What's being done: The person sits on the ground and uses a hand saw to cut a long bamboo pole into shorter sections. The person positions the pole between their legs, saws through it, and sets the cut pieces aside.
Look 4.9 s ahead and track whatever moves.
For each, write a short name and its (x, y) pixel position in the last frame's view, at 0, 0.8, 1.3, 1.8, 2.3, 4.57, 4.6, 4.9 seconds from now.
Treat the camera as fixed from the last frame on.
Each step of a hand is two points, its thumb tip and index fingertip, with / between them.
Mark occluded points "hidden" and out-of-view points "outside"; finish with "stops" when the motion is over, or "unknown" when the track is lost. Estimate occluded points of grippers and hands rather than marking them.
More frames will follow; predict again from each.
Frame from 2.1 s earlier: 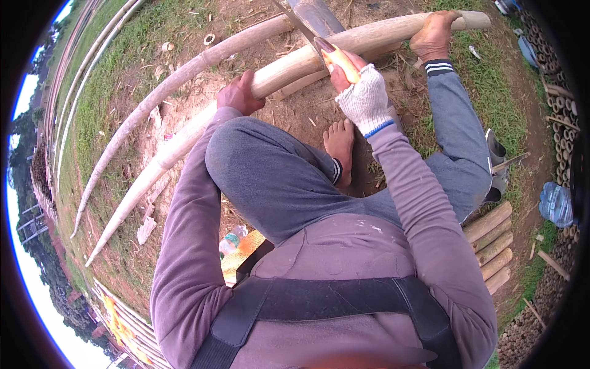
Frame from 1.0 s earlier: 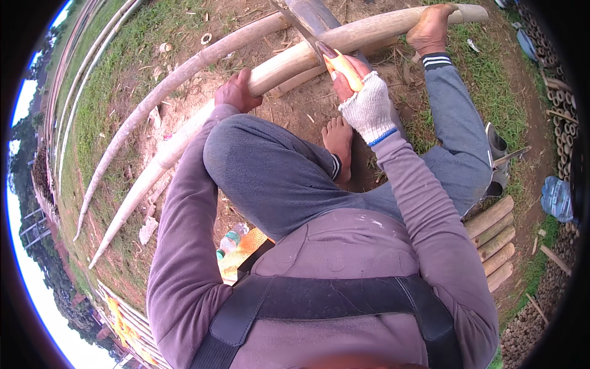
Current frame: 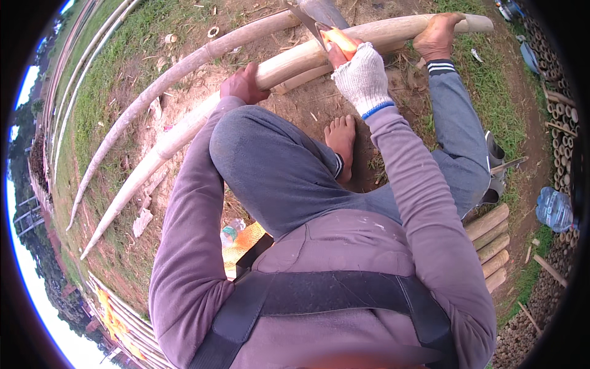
hand saw with orange handle: (321, 32) (357, 101) (356, 95) (355, 82) (339, 69) (367, 118) (365, 115) (332, 53)
right hand: (334, 55)/(347, 55) (375, 146)/(384, 141) (374, 142)/(382, 139) (362, 128)/(371, 125) (362, 117)/(372, 114) (379, 161)/(385, 153) (377, 156)/(383, 149) (348, 93)/(359, 92)

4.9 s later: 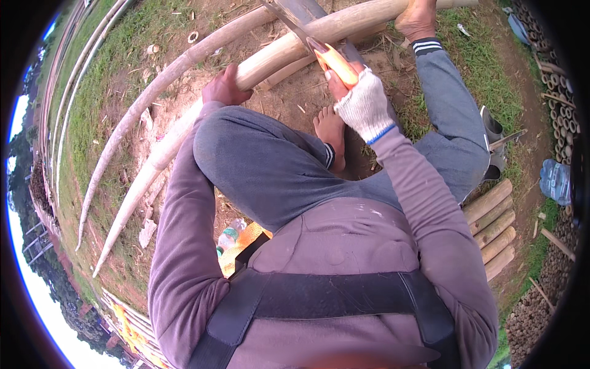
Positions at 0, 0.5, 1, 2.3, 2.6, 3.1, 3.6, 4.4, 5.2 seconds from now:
hand saw with orange handle: (312, 42) (308, 36) (307, 34) (356, 106) (309, 36) (311, 35) (309, 34) (356, 109) (306, 33)
right hand: (332, 82)/(344, 80) (321, 67)/(336, 65) (321, 63)/(335, 61) (372, 150)/(380, 147) (322, 66)/(340, 64) (326, 67)/(340, 67) (324, 65)/(339, 65) (377, 159)/(384, 149) (321, 60)/(337, 60)

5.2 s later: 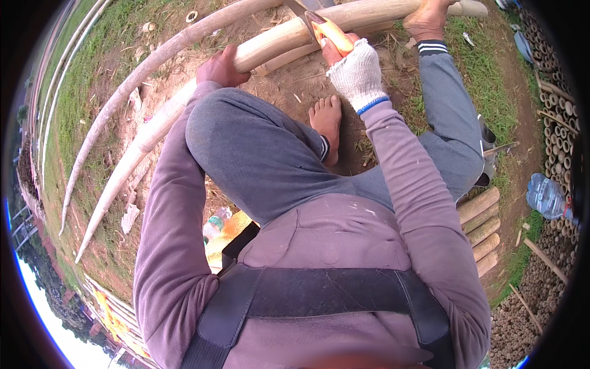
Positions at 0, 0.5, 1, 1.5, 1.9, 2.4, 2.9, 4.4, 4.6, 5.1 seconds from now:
hand saw with orange handle: (313, 20) (315, 22) (320, 23) (317, 39) stops
long pale bamboo pole: (245, 55) (248, 57) (250, 53) (262, 62) (254, 68) stops
left hand: (247, 75)/(236, 52) (248, 74)/(236, 53) (248, 75)/(236, 53) (230, 70)/(219, 46) (208, 42)/(197, 22) (240, 29)/(236, 14) (280, 83)/(275, 64) (206, 140)/(197, 132) (201, 145)/(192, 138) (200, 167)/(191, 152)
right hand: (326, 50)/(341, 52) (327, 50)/(339, 52) (328, 61)/(342, 62) (446, 208)/(464, 210) (404, 234)/(426, 235) (409, 223)/(431, 232) (444, 165)/(468, 173) (456, 42)/(468, 51) (463, 104)/(468, 113) (396, 82)/(401, 83)

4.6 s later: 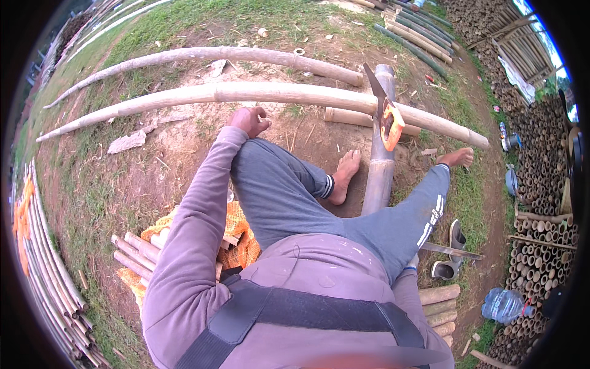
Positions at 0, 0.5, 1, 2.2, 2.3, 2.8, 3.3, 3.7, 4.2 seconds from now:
long pale bamboo pole: (263, 92) (263, 92) (263, 92) (318, 93) (322, 93) (323, 92) (325, 91) stops
left hand: (272, 124)/(265, 116) (283, 124)/(274, 116) (256, 153)/(242, 139) (310, 114)/(315, 84) (310, 112)/(317, 84) (308, 108)/(310, 92) (308, 107)/(311, 93) stops
right hand: (448, 209)/(449, 219) (408, 176)/(410, 179) (398, 176)/(400, 178) (392, 136)/(399, 139) (395, 134)/(399, 137) (409, 144)/(410, 150) (403, 131)/(404, 138) (401, 121)/(403, 129) (402, 135)/(403, 142)

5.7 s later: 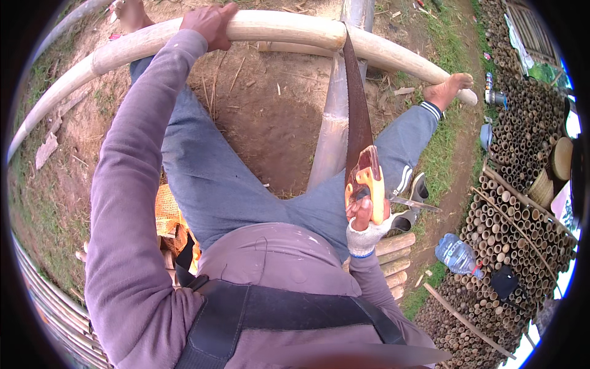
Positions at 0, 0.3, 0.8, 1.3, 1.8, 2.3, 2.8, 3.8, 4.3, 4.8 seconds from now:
hand saw with orange handle: (361, 138) (363, 50) (364, 48) (365, 44) (362, 53) (356, 76) (358, 110) (359, 136) (360, 142) (358, 133)
right hand: (366, 184)/(366, 187) (369, 85)/(369, 89) (366, 81)/(367, 88) (367, 78)/(368, 83) (369, 90)/(368, 94) (365, 121)/(365, 126) (365, 152)/(364, 156) (361, 181)/(363, 184) (361, 186)/(362, 187) (364, 182)/(363, 185)

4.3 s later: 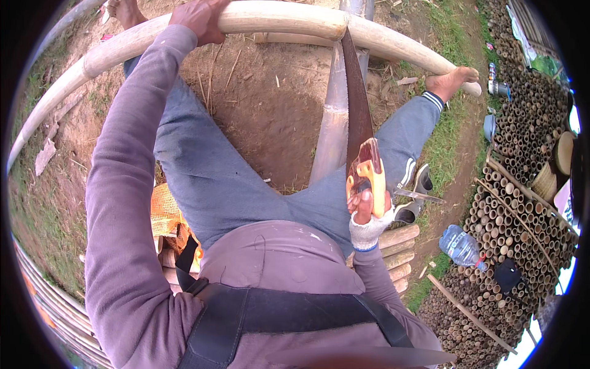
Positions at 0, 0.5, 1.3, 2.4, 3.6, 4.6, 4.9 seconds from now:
hand saw with orange handle: (362, 134) (360, 124) (365, 35) (362, 29) (359, 74) (361, 50) (371, 132)
right hand: (364, 180)/(366, 180) (367, 176)/(366, 179) (370, 75)/(370, 80) (368, 57)/(368, 65) (367, 117)/(367, 121) (374, 81)/(374, 88) (383, 170)/(381, 167)

